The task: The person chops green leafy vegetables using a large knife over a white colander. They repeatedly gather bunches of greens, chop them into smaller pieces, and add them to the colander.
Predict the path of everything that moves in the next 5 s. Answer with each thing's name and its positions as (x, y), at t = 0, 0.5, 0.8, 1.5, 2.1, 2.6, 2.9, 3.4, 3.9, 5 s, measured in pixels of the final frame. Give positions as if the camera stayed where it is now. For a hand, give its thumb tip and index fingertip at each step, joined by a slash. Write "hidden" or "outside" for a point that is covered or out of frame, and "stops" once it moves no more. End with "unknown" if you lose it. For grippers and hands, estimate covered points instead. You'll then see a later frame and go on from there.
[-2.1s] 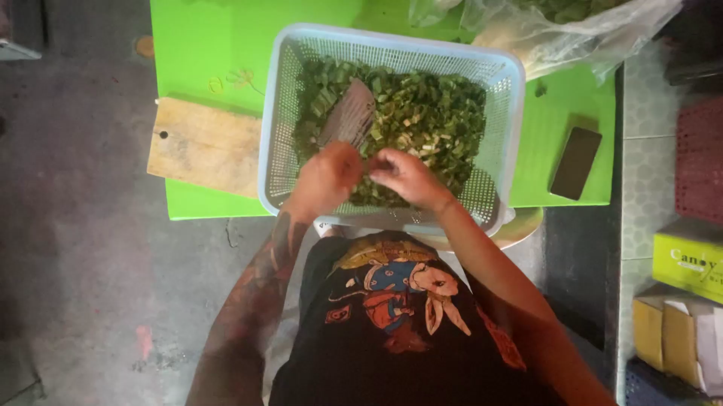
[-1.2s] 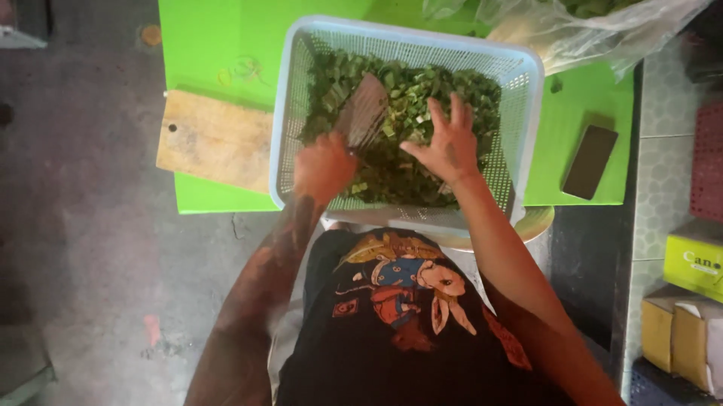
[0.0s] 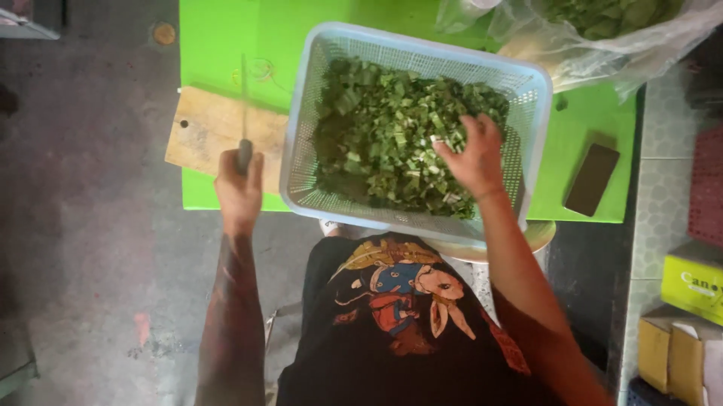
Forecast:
cleaver with ridged blade and black handle: (244, 118) (334, 105) (353, 110) (243, 132) (248, 141) stops
left hand: (257, 156)/(246, 158) (312, 157)/(321, 170) (327, 157)/(333, 171) (266, 159)/(249, 164) (389, 133)/(368, 100) (435, 154)/(422, 120) (391, 176)/(371, 117) (385, 150)/(395, 103) (376, 183)/(377, 170) (377, 173)/(378, 174)
right hand: (436, 146)/(461, 117) (376, 136)/(375, 104) (375, 143)/(378, 130) (439, 139)/(443, 122) (430, 127)/(482, 102) (452, 141)/(476, 102) (450, 169)/(468, 123) (443, 163)/(467, 111) (434, 158)/(433, 138) outside

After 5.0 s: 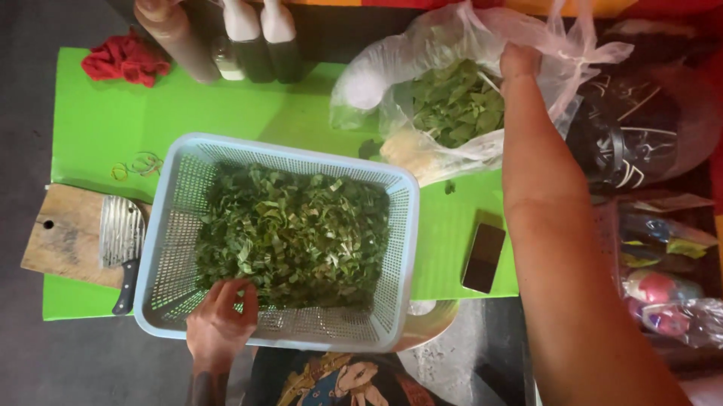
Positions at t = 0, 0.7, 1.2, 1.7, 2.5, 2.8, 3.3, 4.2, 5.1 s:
cleaver with ridged blade and black handle: (122, 241) (122, 241) (122, 241) (122, 241) (122, 241) (122, 248) (72, 242) (272, 250) (287, 231)
bunch of leafy greens with white stems: (458, 90) (456, 82) (440, 65) (500, 121) (311, 242) (358, 240) (354, 236) (353, 231) (357, 236)
left hand: (246, 287)/(250, 287) (246, 287)/(251, 287) (248, 288)/(251, 285) (269, 275)/(263, 265) (274, 308)/(246, 237) (134, 282)/(105, 280) (91, 306)/(84, 300) (270, 294)/(258, 284) (281, 267)/(270, 259)
right hand: (507, 38)/(510, 40) (511, 40)/(513, 39) (493, 46)/(501, 45) (552, 154)/(608, 174) (254, 283)/(282, 221) (306, 261)/(319, 218) (293, 255)/(308, 220) (304, 229)/(313, 217) (305, 241)/(312, 217)

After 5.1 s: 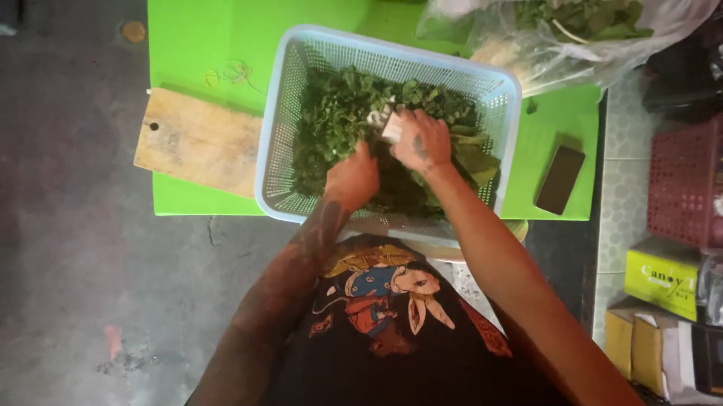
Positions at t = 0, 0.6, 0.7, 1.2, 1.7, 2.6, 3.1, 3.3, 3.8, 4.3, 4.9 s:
cleaver with ridged blade and black handle: (378, 130) (380, 138) (381, 139) (383, 125) (387, 131) (388, 140) (391, 138) (392, 139) (393, 131) (376, 140) (375, 154)
bunch of leafy greens with white stems: (438, 143) (441, 137) (441, 138) (443, 140) (445, 140) (450, 146) (449, 146) (449, 146) (449, 144) (455, 139) (494, 75)
pile of chopped greens: (356, 135) (356, 135) (356, 135) (356, 135) (356, 135) (356, 135) (356, 135) (356, 135) (356, 135) (356, 135) (382, 139)
left hand: (377, 160)/(364, 154) (377, 186)/(363, 179) (377, 183)/(364, 178) (379, 161)/(366, 159) (384, 176)/(369, 168) (380, 178)/(366, 173) (392, 186)/(379, 177) (391, 187)/(378, 179) (389, 166)/(375, 162) (368, 174)/(355, 174) (369, 197)/(359, 193)
right hand: (393, 142)/(402, 117) (411, 137)/(415, 125) (413, 136)/(412, 123) (403, 141)/(408, 119) (395, 146)/(416, 126) (411, 143)/(413, 124) (402, 153)/(421, 127) (399, 150)/(420, 127) (411, 143)/(418, 127) (444, 126)/(472, 97) (519, 111)/(537, 98)

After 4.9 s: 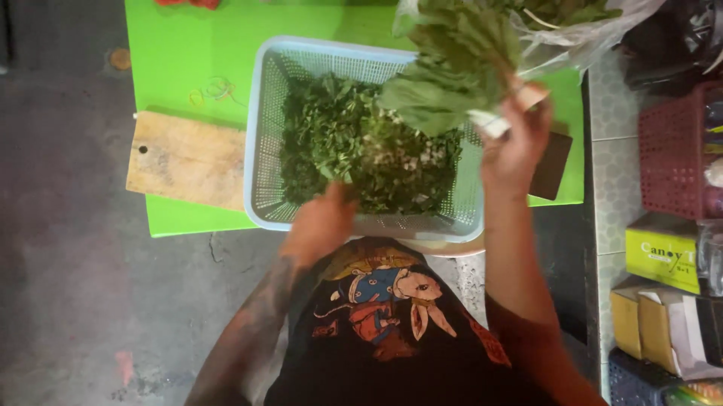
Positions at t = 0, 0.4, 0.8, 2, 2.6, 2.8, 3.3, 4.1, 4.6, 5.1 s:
cleaver with ridged blade and black handle: (357, 160) (329, 148) (339, 114) (351, 93) (378, 125) (383, 114) (382, 126) (383, 130) (389, 124) (388, 122)
bunch of leafy greens with white stems: (463, 73) (406, 126) (415, 120) (405, 117) (401, 123) (403, 123) (401, 127) (406, 131) stops
left hand: (355, 203)/(345, 199) (335, 194)/(321, 190) (357, 161)/(346, 150) (357, 140)/(342, 128) (375, 168)/(363, 163) (384, 151)/(371, 148) (379, 156)/(366, 144) (375, 174)/(361, 160) (387, 166)/(377, 158) (382, 158)/(371, 152)
right hand: (491, 106)/(507, 91) (410, 173)/(437, 128) (403, 144)/(437, 108) (388, 140)/(408, 101) (402, 144)/(406, 118) (400, 135)/(409, 109) (404, 135)/(407, 116) (384, 159)/(422, 101) (407, 137)/(411, 117) (404, 142)/(408, 122)

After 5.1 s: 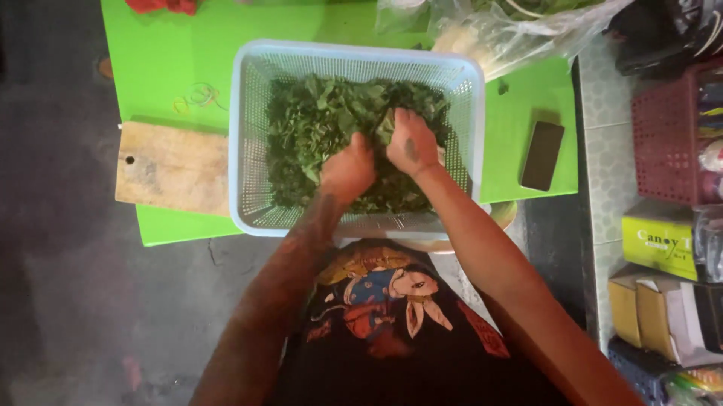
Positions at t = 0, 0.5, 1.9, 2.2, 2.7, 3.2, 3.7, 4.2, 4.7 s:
cleaver with ridged blade and black handle: (374, 122) (364, 135) (369, 137) (367, 138) (386, 144) (357, 97) (355, 96) (371, 138) (373, 142)
bunch of leafy greens with white stems: (395, 130) (402, 132) (407, 127) (448, 126) (461, 126) (403, 148) (398, 135) (385, 131) (390, 131)
left hand: (370, 159)/(359, 153) (353, 172)/(340, 168) (363, 179)/(351, 176) (350, 182)/(333, 176) (387, 192)/(374, 184) (375, 146)/(351, 133) (367, 154)/(351, 136) (368, 188)/(356, 171) (368, 189)/(355, 176)
right hand: (393, 141)/(396, 120) (380, 163)/(414, 106) (396, 145)/(413, 116) (438, 132)/(465, 103) (487, 120)/(475, 112) (402, 137)/(396, 131) (370, 154)/(391, 128) (371, 149)/(392, 126) (381, 146)/(401, 113)

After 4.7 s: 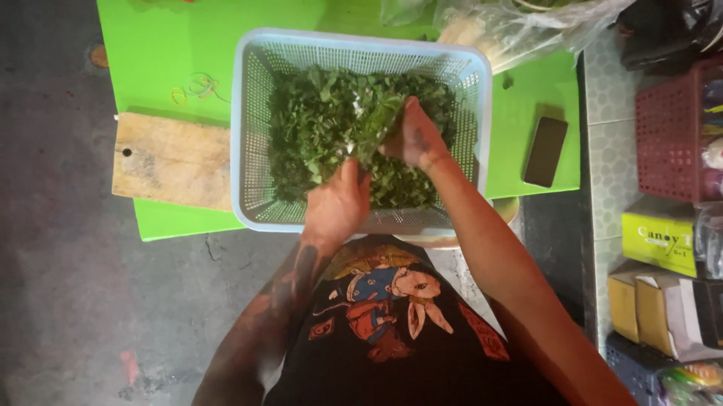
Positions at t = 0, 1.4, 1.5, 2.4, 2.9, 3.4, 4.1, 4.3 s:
cleaver with ridged blade and black handle: (377, 135) (370, 137) (368, 139) (397, 130) (391, 120) (388, 129) stops
bunch of leafy greens with white stems: (393, 124) (394, 126) (393, 132) (406, 128) (402, 124) (423, 123) (410, 134) (405, 136)
left hand: (372, 182)/(359, 170) (354, 183)/(340, 173) (355, 180)/(338, 171) (388, 180)/(376, 168) (389, 162)/(375, 150) (378, 170)/(367, 166) (371, 178)/(361, 160) (379, 182)/(373, 165)
right hand: (383, 139)/(404, 106) (378, 146)/(403, 120) (373, 157)/(403, 114) (399, 143)/(417, 104) (406, 127)/(411, 109) (410, 138)/(432, 109) (390, 155)/(431, 102) (397, 156)/(421, 124)

